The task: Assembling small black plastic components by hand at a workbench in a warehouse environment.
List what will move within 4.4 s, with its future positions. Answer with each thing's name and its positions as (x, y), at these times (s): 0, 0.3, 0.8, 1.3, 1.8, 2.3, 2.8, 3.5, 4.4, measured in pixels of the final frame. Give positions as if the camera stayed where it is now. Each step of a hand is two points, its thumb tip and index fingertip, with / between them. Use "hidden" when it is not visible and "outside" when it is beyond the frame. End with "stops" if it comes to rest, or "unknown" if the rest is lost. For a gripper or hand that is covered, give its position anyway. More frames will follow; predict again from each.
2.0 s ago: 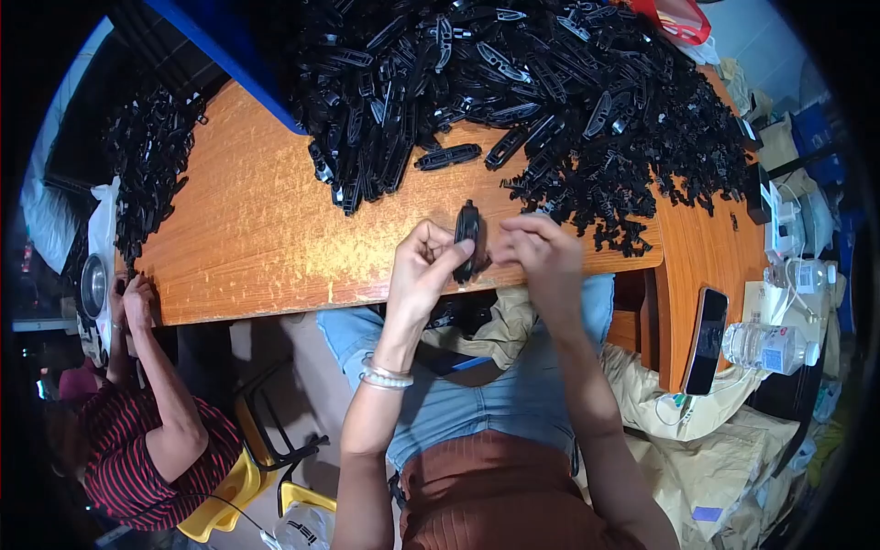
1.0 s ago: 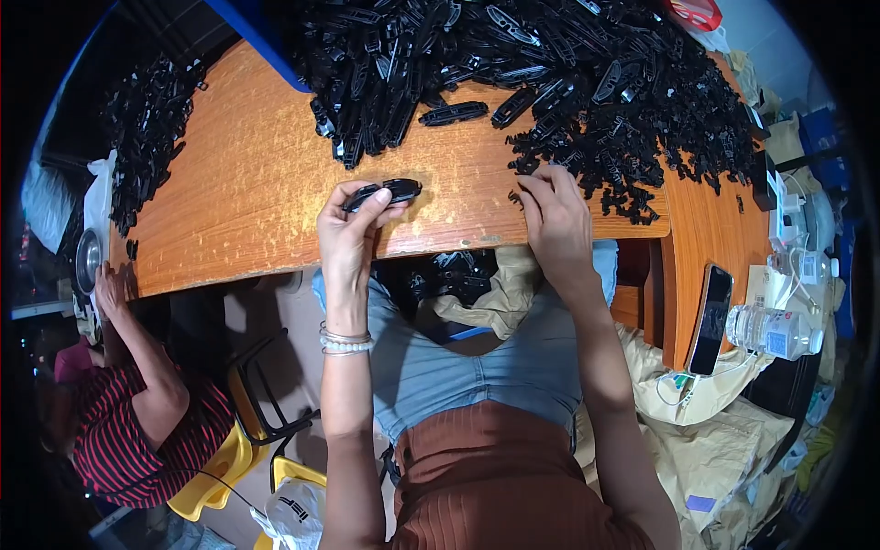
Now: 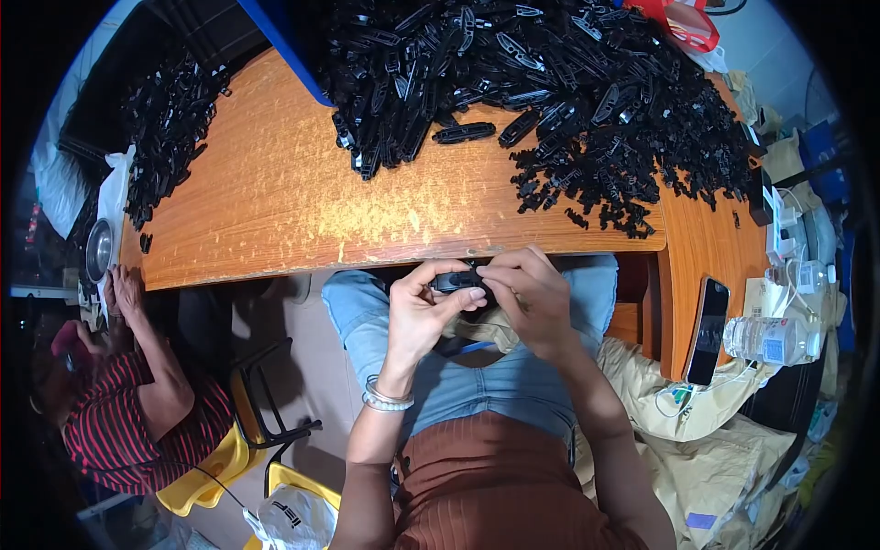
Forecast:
long black plastic clip: (462, 282) (471, 306) (478, 364) hidden hidden hidden hidden hidden hidden
brown paper sack of parts: (478, 327) (478, 327) (478, 327) (470, 315) (468, 313) (467, 314) (466, 310) (435, 323) (478, 314)
left hand: (473, 291)/(469, 266) (477, 315)/(474, 300) (474, 363)/(479, 354) outside/(535, 549) outside outside outside (383, 351)/(338, 331) unknown
right hand: (492, 281)/(484, 271) (498, 313)/(496, 287) (493, 368)/(483, 363) (516, 295)/(514, 287) (510, 303)/(510, 298) (506, 303)/(507, 296) (491, 330)/(492, 322) (417, 255)/(419, 231) (423, 281)/(431, 270)

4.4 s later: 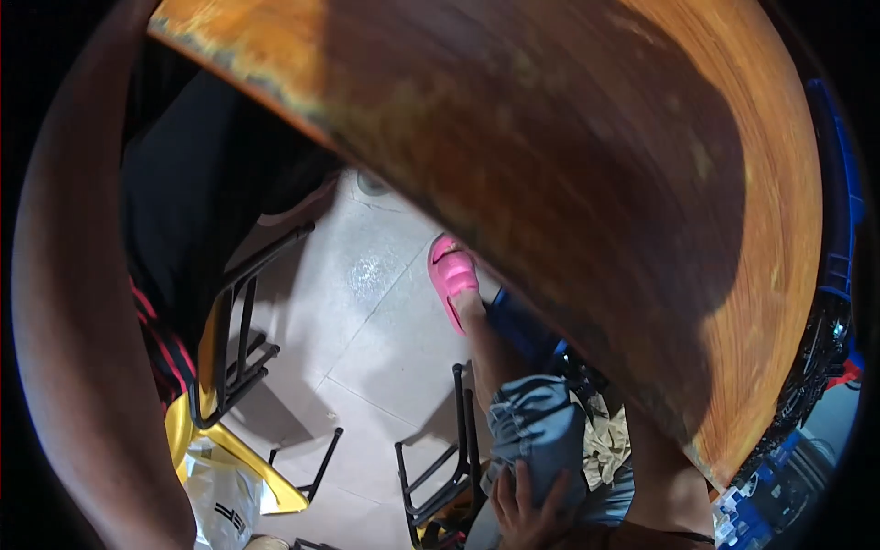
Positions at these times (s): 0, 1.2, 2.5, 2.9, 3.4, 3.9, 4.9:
heap of long black plastic clips: (818, 357) (818, 357) (818, 357) (818, 357) (818, 357) (838, 363) (828, 377)
right hand: (571, 335)/(579, 325) (583, 354)/(575, 351) unknown

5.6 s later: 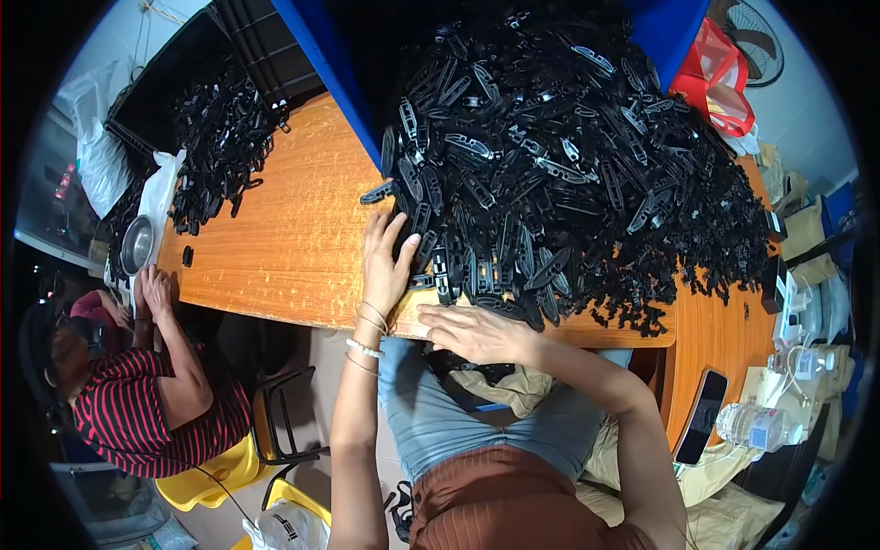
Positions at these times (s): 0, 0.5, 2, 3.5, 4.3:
heap of long black plastic clips: (509, 172) (509, 194) stops
long black plastic clip: hidden (495, 317) (500, 394) hidden hidden
long black plastic clip: hidden (526, 319) (526, 319) (544, 361) (527, 380)
left hand: (412, 236)/(399, 215) (475, 327)/(479, 310) (506, 402)/(506, 385) (523, 385)/(516, 358) (514, 387)/(516, 376)
right hand: (440, 348)/(439, 335) (467, 377)/(458, 364) (529, 390)/(528, 384) (543, 365)/(543, 356) (533, 391)/(531, 371)

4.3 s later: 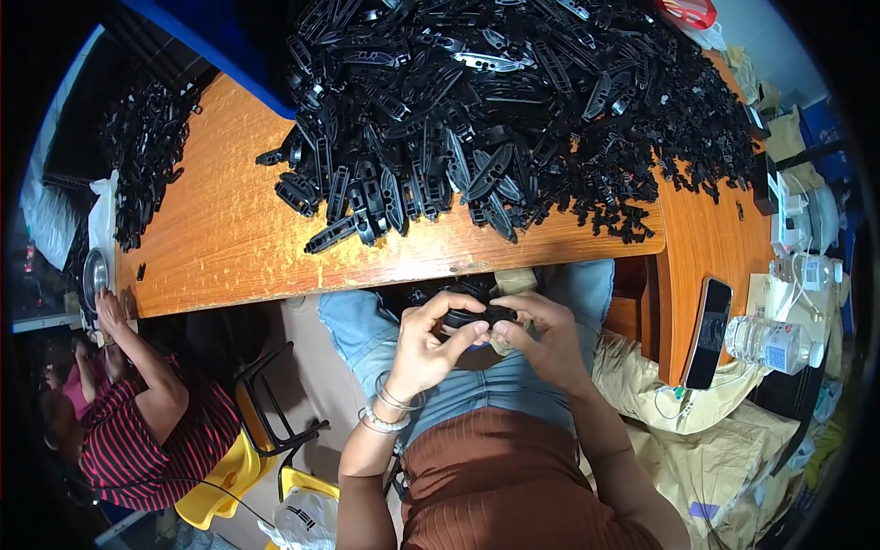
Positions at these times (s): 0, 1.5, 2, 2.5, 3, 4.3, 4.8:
long black plastic clip: (488, 173) (491, 282) (495, 295) (493, 311) hidden hidden hidden
small black plastic insert: hidden (547, 240) (523, 292) hidden hidden hidden hidden
white paper tissue: hidden hidden hidden hidden hidden (784, 314) (832, 408)
left hand: (479, 325)/(478, 311) (492, 295)/(486, 270) (503, 310)/(504, 285) (486, 318)/(486, 307) (431, 302)/(437, 295) (547, 357)/(552, 342) (630, 379)/(635, 372)
right hand: (502, 327)/(495, 302) (556, 253)/(562, 235) (534, 296)/(535, 293) (505, 320)/(506, 300) (545, 327)/(543, 311) (791, 319)/(782, 330) (828, 381)/(832, 387)

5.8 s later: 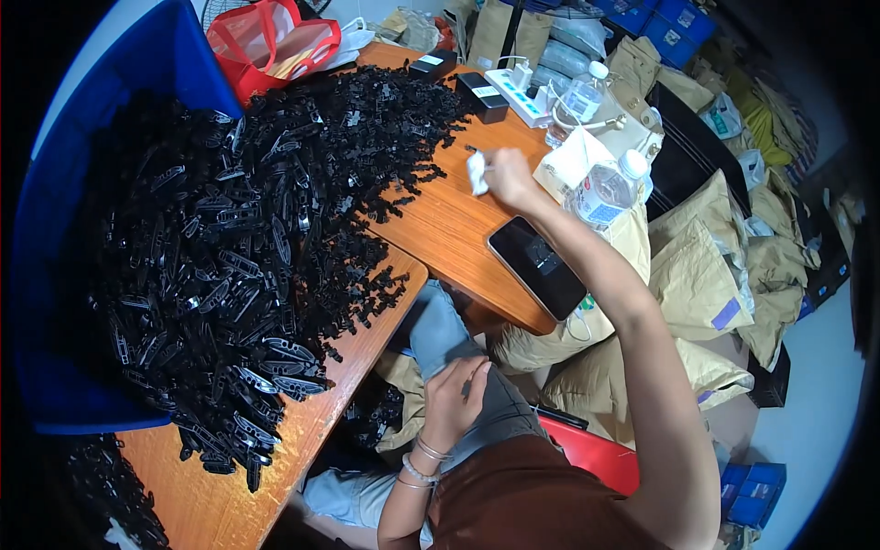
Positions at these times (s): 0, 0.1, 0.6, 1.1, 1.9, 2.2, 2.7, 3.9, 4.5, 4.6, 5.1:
white paper tissue: (477, 173) (498, 148) (517, 227) (510, 221) (511, 168) (486, 211) (415, 300) (581, 273) hidden hidden hidden
left hand: (484, 366)/(483, 359) (509, 352)/(503, 335) (558, 335)/(567, 284) (550, 340)/(555, 292) (527, 343)/(507, 297) (440, 296)/(436, 273) (411, 322)/(411, 316) (435, 383)/(433, 379) (430, 397)/(430, 391) (421, 401)/(419, 397) (312, 401)/(301, 375)
right hand: (486, 172)/(485, 169) (505, 154)/(503, 145) (530, 226)/(530, 226) (520, 223)/(521, 222) (515, 174)/(511, 153) (492, 214)/(476, 188) (410, 309)/(408, 294) (580, 272)/(585, 272) (592, 260)/(588, 253) (492, 299)/(484, 294) (400, 299)/(390, 285)

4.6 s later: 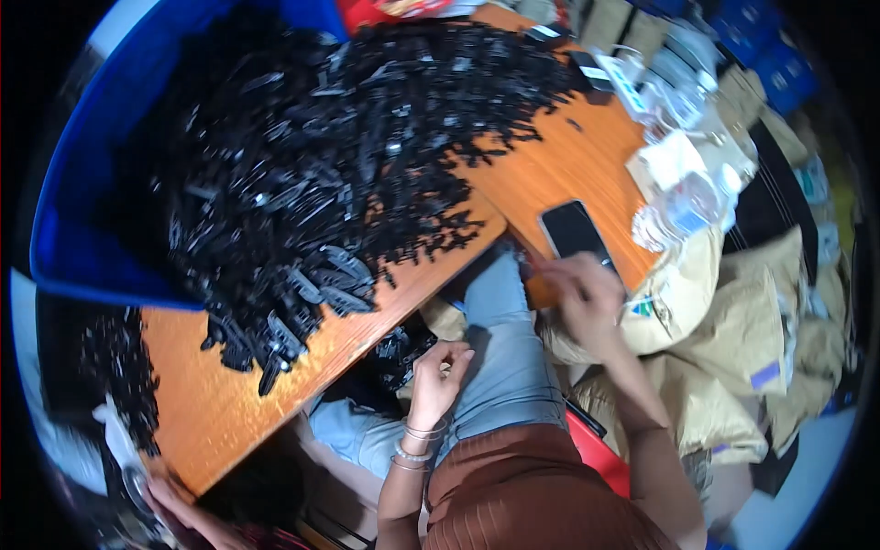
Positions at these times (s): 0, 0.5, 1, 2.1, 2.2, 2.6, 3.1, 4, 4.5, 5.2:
long black plastic clip: hidden (363, 303) (371, 322) (397, 366) (395, 364) (408, 366) hidden hidden hidden hidden
small black plastic insert: hidden (468, 234) (483, 231) (415, 356) (413, 355) hidden hidden hidden hidden hidden
long black plastic clip: hidden (337, 282) (337, 282) (337, 282) (337, 282) (337, 282) (340, 282) (356, 310) (370, 343) (388, 356)
small black plastic insert: hidden hidden hidden hidden hidden hidden hidden (410, 232) (379, 331) hidden
left hand: (462, 353)/(462, 349) (356, 319)/(354, 290) (376, 331)/(361, 318) (420, 368)/(411, 350) (419, 367)/(411, 350) (412, 374)/(409, 363) (345, 296)/(340, 274) (355, 322)/(354, 304) (387, 347)/(358, 319) (390, 363)/(388, 348)
right hand: (565, 269)/(560, 262) (474, 245)/(469, 227) (495, 230)/(486, 222) (436, 353)/(413, 351) (437, 355)/(412, 353) (433, 368)/(419, 351) (438, 253)/(436, 245) (420, 242)/(412, 230) (400, 325)/(382, 320) (415, 355)/(403, 344)

